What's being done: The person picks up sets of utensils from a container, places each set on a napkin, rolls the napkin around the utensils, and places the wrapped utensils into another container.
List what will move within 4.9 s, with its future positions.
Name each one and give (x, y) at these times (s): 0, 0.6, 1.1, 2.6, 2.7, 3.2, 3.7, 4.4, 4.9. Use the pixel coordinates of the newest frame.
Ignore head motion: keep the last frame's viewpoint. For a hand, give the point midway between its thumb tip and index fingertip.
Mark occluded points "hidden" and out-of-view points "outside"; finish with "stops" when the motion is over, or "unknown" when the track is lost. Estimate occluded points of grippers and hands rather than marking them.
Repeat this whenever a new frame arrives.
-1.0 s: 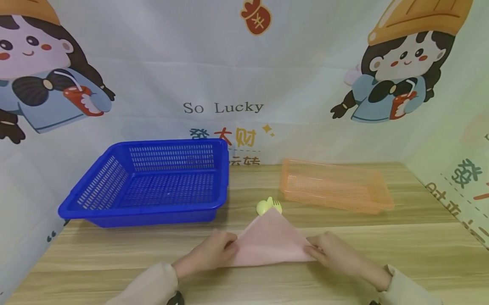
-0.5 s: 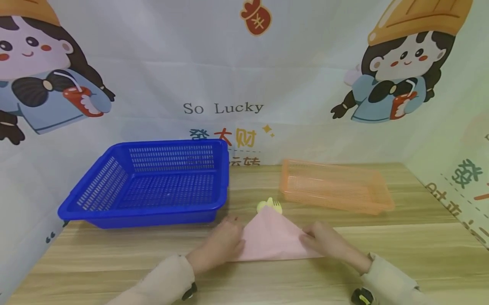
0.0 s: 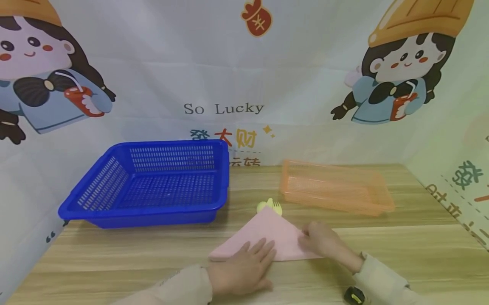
left hand: (268, 260) (270, 260) (273, 260) (277, 263) (277, 262) (266, 266) (256, 269) (223, 265) (262, 263)
right hand: (296, 233) (291, 233) (275, 257) (303, 256) (287, 256) (262, 260) (258, 260) (264, 257) (266, 256)

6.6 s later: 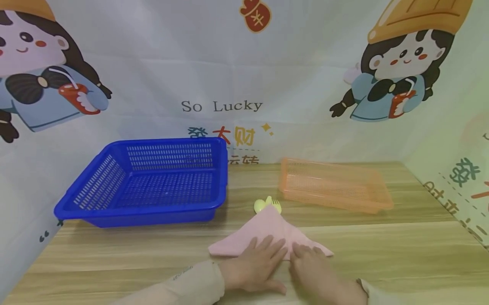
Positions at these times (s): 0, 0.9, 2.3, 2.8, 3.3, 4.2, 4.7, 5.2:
left hand: (278, 260) (280, 258) (280, 257) (265, 241) (262, 230) (249, 244) (258, 248) (263, 266)

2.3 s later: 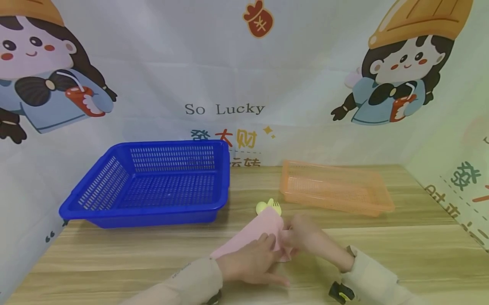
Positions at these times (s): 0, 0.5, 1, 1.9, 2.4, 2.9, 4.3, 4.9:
left hand: (281, 259) (267, 243) (264, 231) (250, 246) (260, 250) (264, 268) (263, 268) (256, 266)
right hand: (275, 233) (268, 234) (262, 237) (266, 251) (265, 257) (269, 259) (275, 255) (269, 255)

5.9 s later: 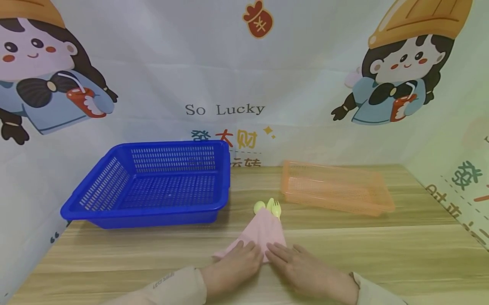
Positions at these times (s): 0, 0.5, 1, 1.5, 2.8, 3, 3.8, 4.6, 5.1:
pink napkin: (263, 236) (264, 234) (264, 234) (264, 233) (270, 229) (270, 229) (269, 238) (272, 239) (274, 239)
left hand: (247, 251) (249, 248) (249, 250) (250, 250) (262, 239) (265, 239) (260, 221) (265, 230) (265, 231)
right hand: (269, 255) (269, 253) (267, 254) (267, 252) (264, 249) (262, 248) (266, 247) (271, 241) (278, 247)

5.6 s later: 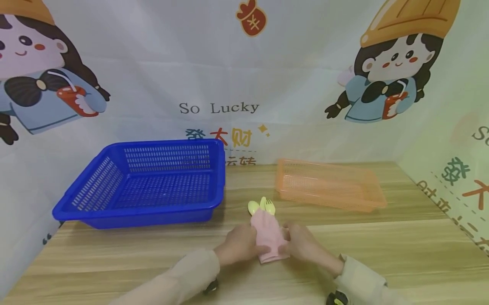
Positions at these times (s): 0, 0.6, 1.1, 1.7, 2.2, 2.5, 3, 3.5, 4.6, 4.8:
pink napkin: (268, 236) (268, 235) (268, 236) (268, 217) (269, 204) (269, 201) (264, 198) (259, 195) (255, 193) (255, 193)
yellow plastic utensil set: (261, 206) (263, 205) (263, 205) (269, 176) (272, 162) (271, 158) (261, 156) (251, 153) (244, 151) (244, 151)
left hand: (255, 241) (257, 240) (256, 243) (255, 224) (257, 206) (261, 208) (261, 202) (258, 196) (255, 187) (255, 186)
right hand: (273, 232) (266, 237) (266, 237) (266, 218) (263, 208) (263, 207) (267, 204) (266, 209) stops

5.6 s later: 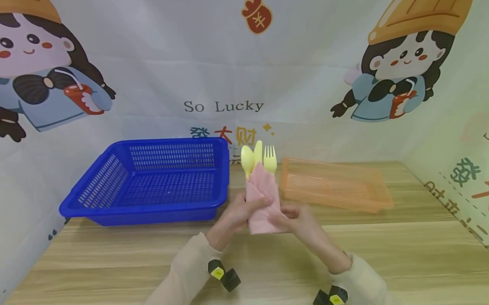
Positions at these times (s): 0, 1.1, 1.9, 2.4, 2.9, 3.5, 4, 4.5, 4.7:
pink napkin: (263, 199) (270, 195) (262, 187) (261, 185) (261, 185) (263, 186) (264, 188) (267, 193) (267, 196)
yellow plastic utensil set: (258, 158) (264, 154) (249, 146) (246, 143) (247, 143) (256, 145) (255, 146) (265, 151) (266, 155)
left hand: (263, 195) (263, 207) (258, 197) (258, 195) (257, 194) (257, 196) (259, 199) (261, 205) (261, 206)
right hand: (261, 210) (270, 205) (273, 203) (272, 199) (271, 196) (270, 199) stops

